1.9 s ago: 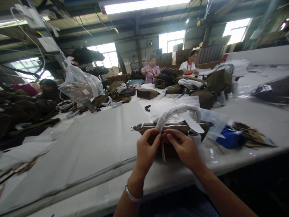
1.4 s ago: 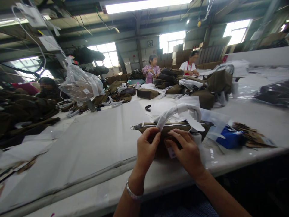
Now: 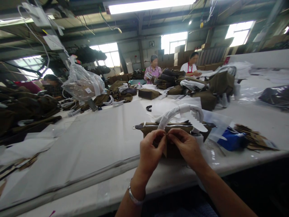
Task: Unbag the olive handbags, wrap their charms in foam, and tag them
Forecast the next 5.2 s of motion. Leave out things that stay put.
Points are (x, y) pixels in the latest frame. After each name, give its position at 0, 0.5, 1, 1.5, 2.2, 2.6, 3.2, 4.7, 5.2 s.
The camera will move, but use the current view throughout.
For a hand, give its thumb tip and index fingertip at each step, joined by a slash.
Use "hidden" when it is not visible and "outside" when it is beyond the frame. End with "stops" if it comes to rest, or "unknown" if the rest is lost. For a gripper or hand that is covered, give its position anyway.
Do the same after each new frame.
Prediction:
olive handbag with wrapped handles: (175, 137) (175, 138) (175, 138) (175, 137) (174, 138) (173, 140) (180, 155) outside (262, 94)
brown hang tag with barcode label: (165, 149) (166, 148) (165, 149) (166, 148) (171, 156) (158, 152) (160, 148) (260, 77) hidden
left hand: (165, 138)/(165, 134) (164, 139)/(167, 135) (164, 139)/(166, 136) (163, 139)/(166, 136) (167, 157)/(153, 141) (146, 147)/(136, 136) (149, 147)/(148, 148) (252, 96)/(229, 80) (198, 124)/(200, 122)
right hand: (168, 135)/(168, 135) (168, 137)/(168, 136) (167, 137)/(168, 136) (167, 137)/(167, 137) (177, 143)/(172, 136) (213, 141)/(214, 133) (203, 140)/(199, 131) outside (249, 101)/(244, 103)

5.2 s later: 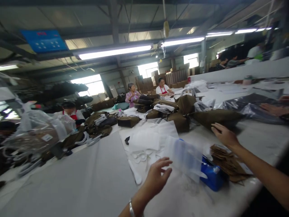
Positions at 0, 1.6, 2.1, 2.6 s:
olive handbag with dark base: (129, 121) (126, 126) (132, 100) hidden
right hand: (211, 125)/(209, 126) (129, 123)/(129, 124) (142, 100)/(140, 100) (142, 128)/(142, 130)

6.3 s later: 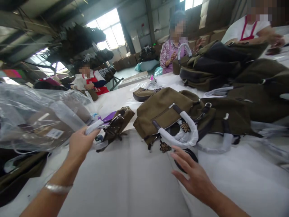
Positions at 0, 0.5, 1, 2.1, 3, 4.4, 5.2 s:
olive handbag with wrapped handles and charm: (116, 127) outside hidden hidden hidden hidden hidden
olive handbag with wrapped handles and charm: (163, 115) (163, 119) (174, 142) stops
right hand: (176, 166)/(170, 154) (163, 138)/(161, 135) unknown

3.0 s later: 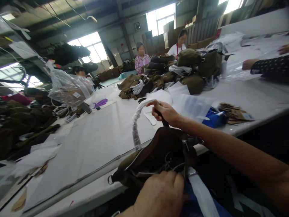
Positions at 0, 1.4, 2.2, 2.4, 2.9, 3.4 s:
olive handbag with wrapped handles and charm: (156, 160) (162, 169) (164, 167) (163, 162) (161, 152) (166, 153)
left hand: (183, 196)/(179, 186) (160, 189)/(167, 187) (150, 144)/(155, 149) (149, 148)/(152, 154) (132, 141)/(131, 147) (130, 136)/(138, 136)
right hand: (152, 100)/(147, 107) (165, 148)/(159, 150) unknown

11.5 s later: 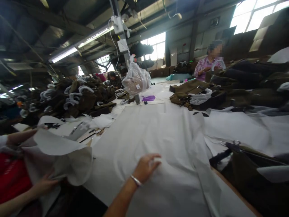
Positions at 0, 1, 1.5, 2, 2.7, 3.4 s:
large white stuffing paper: hidden (160, 164) (153, 161) (146, 159) (159, 155) (181, 168)
left hand: (161, 164)/(160, 160) (174, 155)/(168, 151) unknown

